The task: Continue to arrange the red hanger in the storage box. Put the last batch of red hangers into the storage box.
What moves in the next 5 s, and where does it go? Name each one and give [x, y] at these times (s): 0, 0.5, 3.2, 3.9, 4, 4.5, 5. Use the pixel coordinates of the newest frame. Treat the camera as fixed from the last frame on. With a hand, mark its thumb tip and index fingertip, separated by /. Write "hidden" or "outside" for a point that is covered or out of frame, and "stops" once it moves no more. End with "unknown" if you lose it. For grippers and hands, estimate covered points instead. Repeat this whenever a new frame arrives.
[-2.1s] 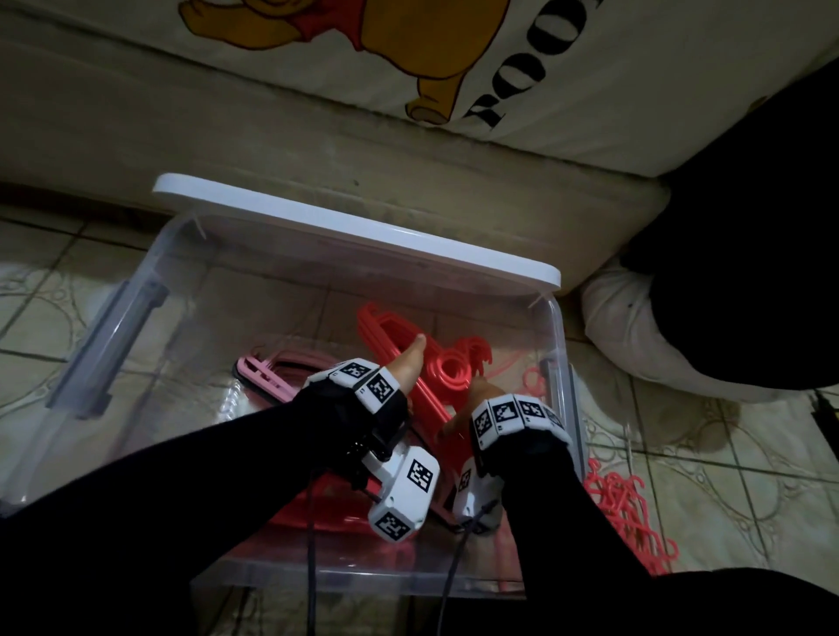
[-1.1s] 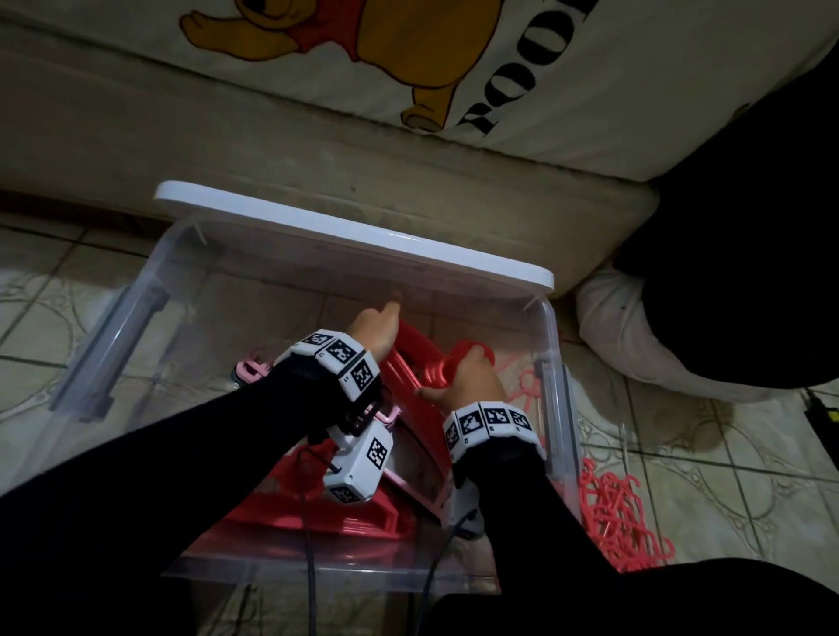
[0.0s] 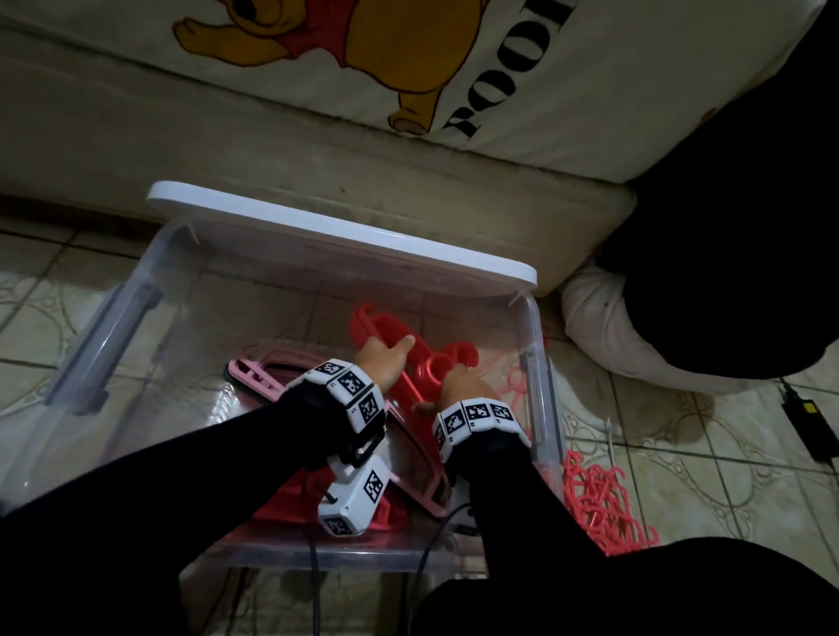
stack of thick red hangers: [417, 370] [434, 381] stops
tangled bunch of thin red hangers: [603, 505] [603, 505] [579, 558] [556, 553] [554, 553] [572, 564] [566, 564]
thin white cable: hidden hidden [615, 447] [615, 447] [615, 447] [673, 530] [705, 544]
left hand: [409, 335]/[396, 353] [450, 277]/[442, 294] [563, 492]/[517, 440] [548, 485]/[516, 449] [545, 481]/[515, 447] [578, 503]/[523, 442] [560, 547]/[530, 456]
right hand: [421, 408]/[454, 382] [499, 302]/[514, 283] [635, 585]/[643, 580] [640, 609]/[640, 594] [638, 612]/[638, 601] [669, 614]/[664, 602] [677, 622]/[660, 581]

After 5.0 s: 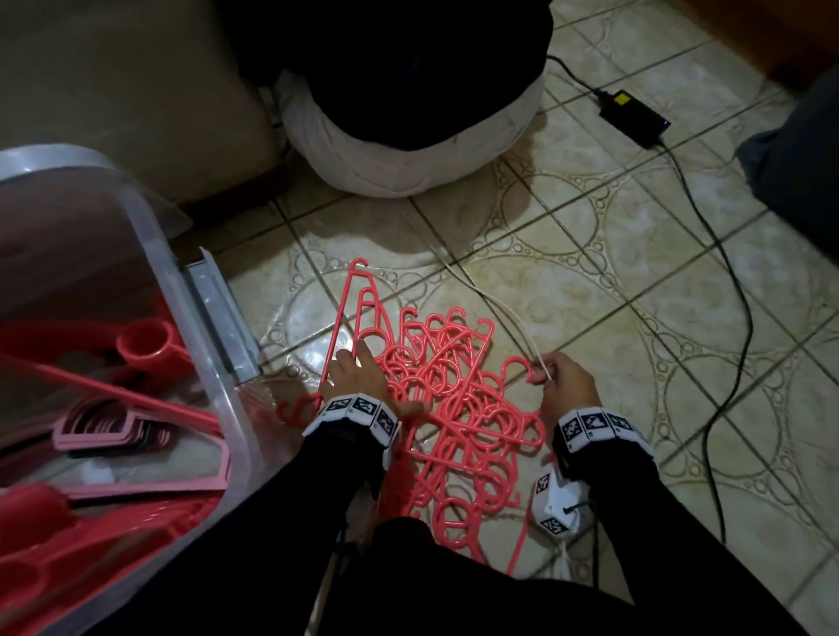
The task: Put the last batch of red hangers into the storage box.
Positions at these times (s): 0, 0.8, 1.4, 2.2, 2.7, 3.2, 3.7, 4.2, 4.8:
tangled bunch of thin red hangers: [446, 413] [441, 405] [435, 391] [429, 378] [443, 374] [444, 351] [487, 296] outside hidden
thin white cable: [511, 321] [488, 322] [488, 322] [488, 322] [488, 322] [488, 322] hidden hidden hidden
left hand: [425, 407]/[358, 343] [421, 390]/[346, 336] [427, 391]/[353, 352] [401, 359]/[331, 358] [436, 370]/[411, 387] [446, 357]/[420, 361] [492, 292]/[433, 288] outside unknown
right hand: [560, 390]/[536, 365] [528, 448]/[530, 451] [505, 443]/[514, 409] [450, 400]/[505, 384] [458, 401]/[472, 388] [435, 380]/[457, 380] [477, 328]/[478, 336] outside/[415, 4] unknown

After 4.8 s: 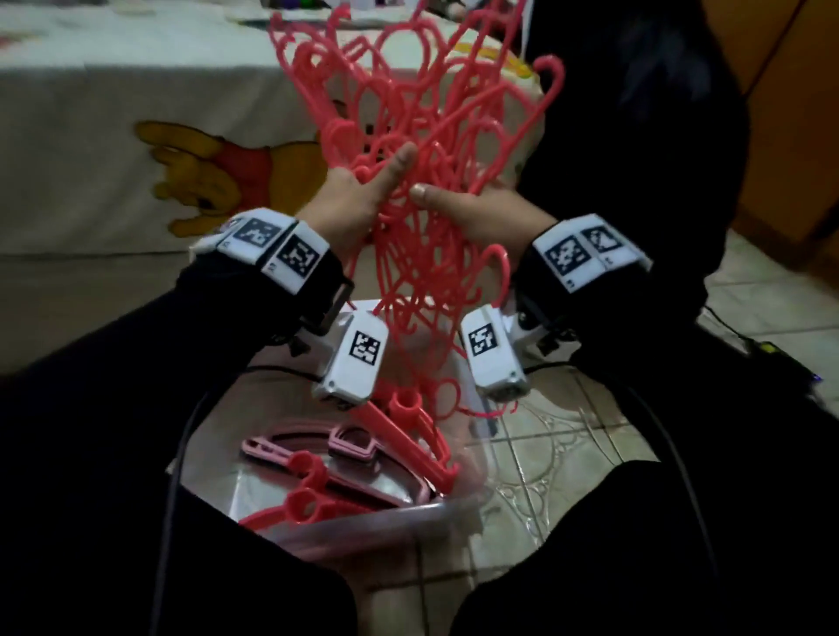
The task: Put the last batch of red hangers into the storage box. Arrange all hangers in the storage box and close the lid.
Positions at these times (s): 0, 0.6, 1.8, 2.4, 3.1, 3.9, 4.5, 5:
tangled bunch of thin red hangers: [413, 164] [222, 229] [315, 365] [308, 351] [320, 384] [310, 385] [326, 386] [325, 390]
thin red ring-neck hanger: hidden hidden hidden hidden hidden hidden [310, 331] [296, 311]
left hand: [418, 143]/[408, 194] [217, 218]/[245, 244] [268, 361]/[265, 346] [269, 335]/[271, 324] [247, 338]/[244, 346] [251, 347]/[247, 334] [266, 331]/[267, 333] [264, 356]/[262, 362]
right hand: [416, 192]/[406, 185] [223, 251]/[225, 240] [358, 428]/[363, 416] [378, 373]/[385, 365] [392, 364]/[386, 370] [318, 271]/[313, 289] [390, 321]/[389, 308] [388, 250]/[379, 249]

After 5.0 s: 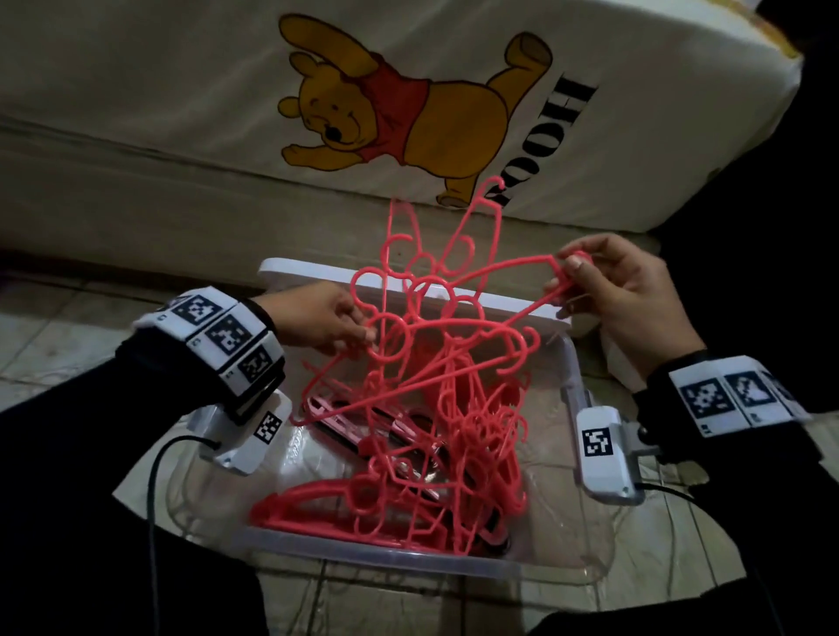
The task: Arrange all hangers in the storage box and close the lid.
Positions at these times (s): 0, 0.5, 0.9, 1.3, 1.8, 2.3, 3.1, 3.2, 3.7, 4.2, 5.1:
tangled bunch of thin red hangers: [439, 400] [433, 424] [438, 420] [431, 423] [442, 433] [439, 446] [434, 456] stops
thin red ring-neck hanger: hidden hidden hidden hidden hidden hidden [480, 362] [487, 368] [503, 342] [460, 341] [393, 280]
thin red ring-neck hanger: [430, 302] [405, 334] [411, 310] [416, 329] [417, 300] [417, 317] [361, 313] [354, 315] [326, 327] [319, 331] [319, 331]
left hand: [375, 339]/[372, 346] [365, 376]/[353, 366] [390, 365]/[389, 340] [366, 361]/[365, 329] [381, 345]/[398, 314] [382, 364]/[407, 330] [339, 325]/[343, 308] [336, 338]/[335, 320] [355, 385]/[340, 363] [433, 355]/[437, 345] [377, 270]/[380, 285]
right hand: [568, 258]/[562, 257] [520, 305]/[510, 305] [509, 250]/[506, 233] [465, 360]/[474, 343] [495, 346]/[504, 351] [472, 349]/[460, 319] [495, 363]/[498, 352] [496, 372]/[495, 363] [526, 341]/[512, 329] [482, 327]/[469, 319] [365, 445]/[378, 424]

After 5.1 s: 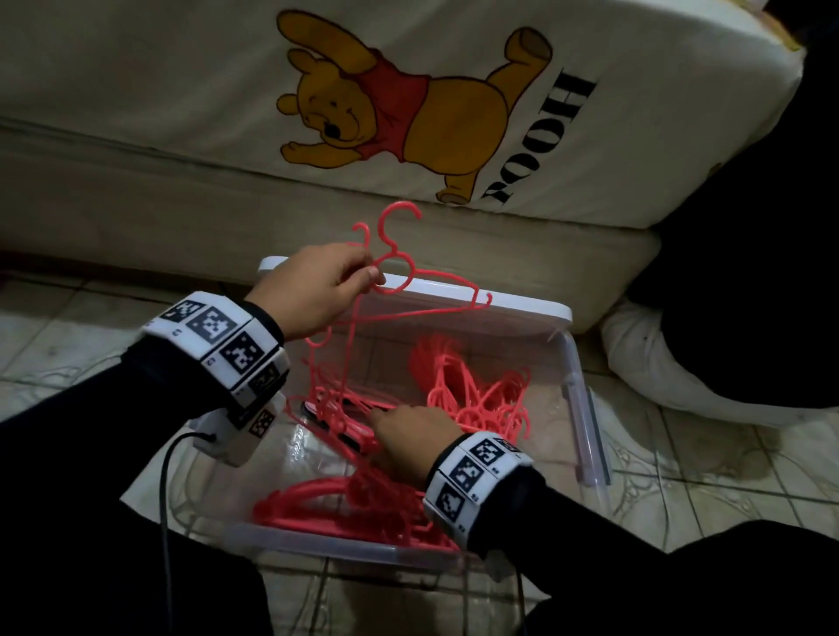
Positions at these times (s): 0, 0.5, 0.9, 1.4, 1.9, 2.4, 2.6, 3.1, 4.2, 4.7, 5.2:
thin red ring-neck hanger: [393, 278] [373, 251] [382, 265] [413, 302] [415, 320] [392, 292] [357, 265] [330, 207] [377, 241] [370, 267] [351, 239]
thin red ring-neck hanger: hidden [430, 379] [425, 367] [434, 311] [418, 322] [394, 293] [360, 266] [333, 208] [380, 243] [373, 268] [354, 240]
thin red ring-neck hanger: [325, 334] [325, 334] [325, 334] [325, 334] [325, 334] [325, 334] [325, 334] [313, 325] [414, 275] [400, 301] [386, 269]
left hand: [378, 268]/[381, 283] [353, 235]/[358, 256] [374, 263]/[359, 278] [416, 308]/[386, 315] [403, 312]/[389, 319] [381, 272]/[362, 288] [346, 244]/[329, 260] [321, 197]/[306, 222] [379, 247]/[363, 258] [360, 259]/[353, 277] [343, 232]/[359, 255]
right hand: [367, 443]/[379, 422] [462, 372]/[450, 376] [490, 362]/[474, 359] [500, 328]/[483, 320] [470, 339]/[470, 325] [459, 326]/[466, 316] [470, 349]/[476, 348] [331, 337]/[351, 320] [470, 308]/[480, 276] [440, 383]/[435, 376] [409, 395]/[407, 389]

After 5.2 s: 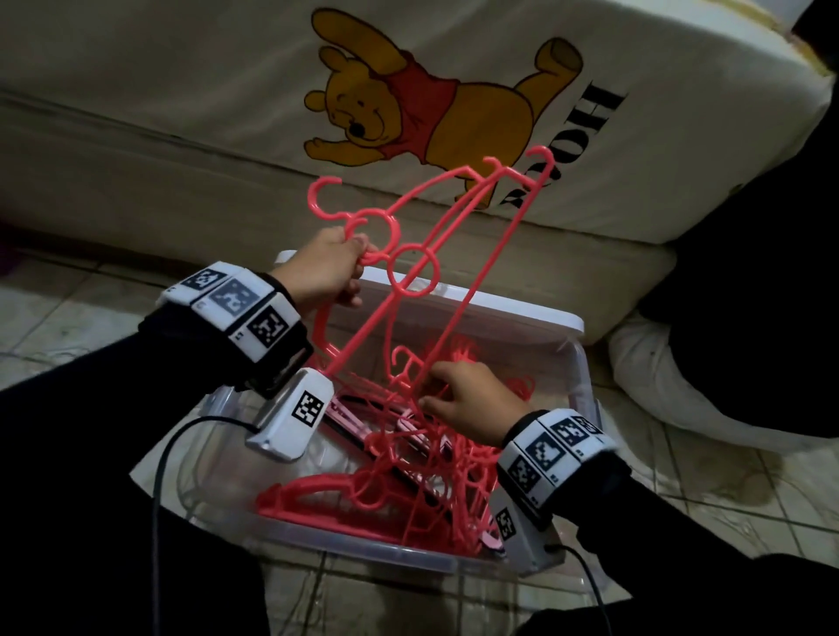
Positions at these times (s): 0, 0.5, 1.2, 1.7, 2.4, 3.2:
thin red ring-neck hanger: [372, 237] [371, 255] [373, 243] [378, 245] [375, 237] [372, 224]
thin red ring-neck hanger: [375, 239] [374, 257] [375, 245] [380, 246] [378, 238] [375, 225]
left hand: [365, 231]/[380, 254] [367, 252]/[382, 269] [367, 240]/[379, 258] [369, 239]/[387, 261] [368, 231]/[384, 252] [367, 221]/[379, 241]
right hand: [419, 397]/[417, 390] [415, 418]/[417, 399] [409, 387]/[414, 376] [414, 381]/[404, 375] [435, 375]/[408, 368] [431, 376]/[404, 363]

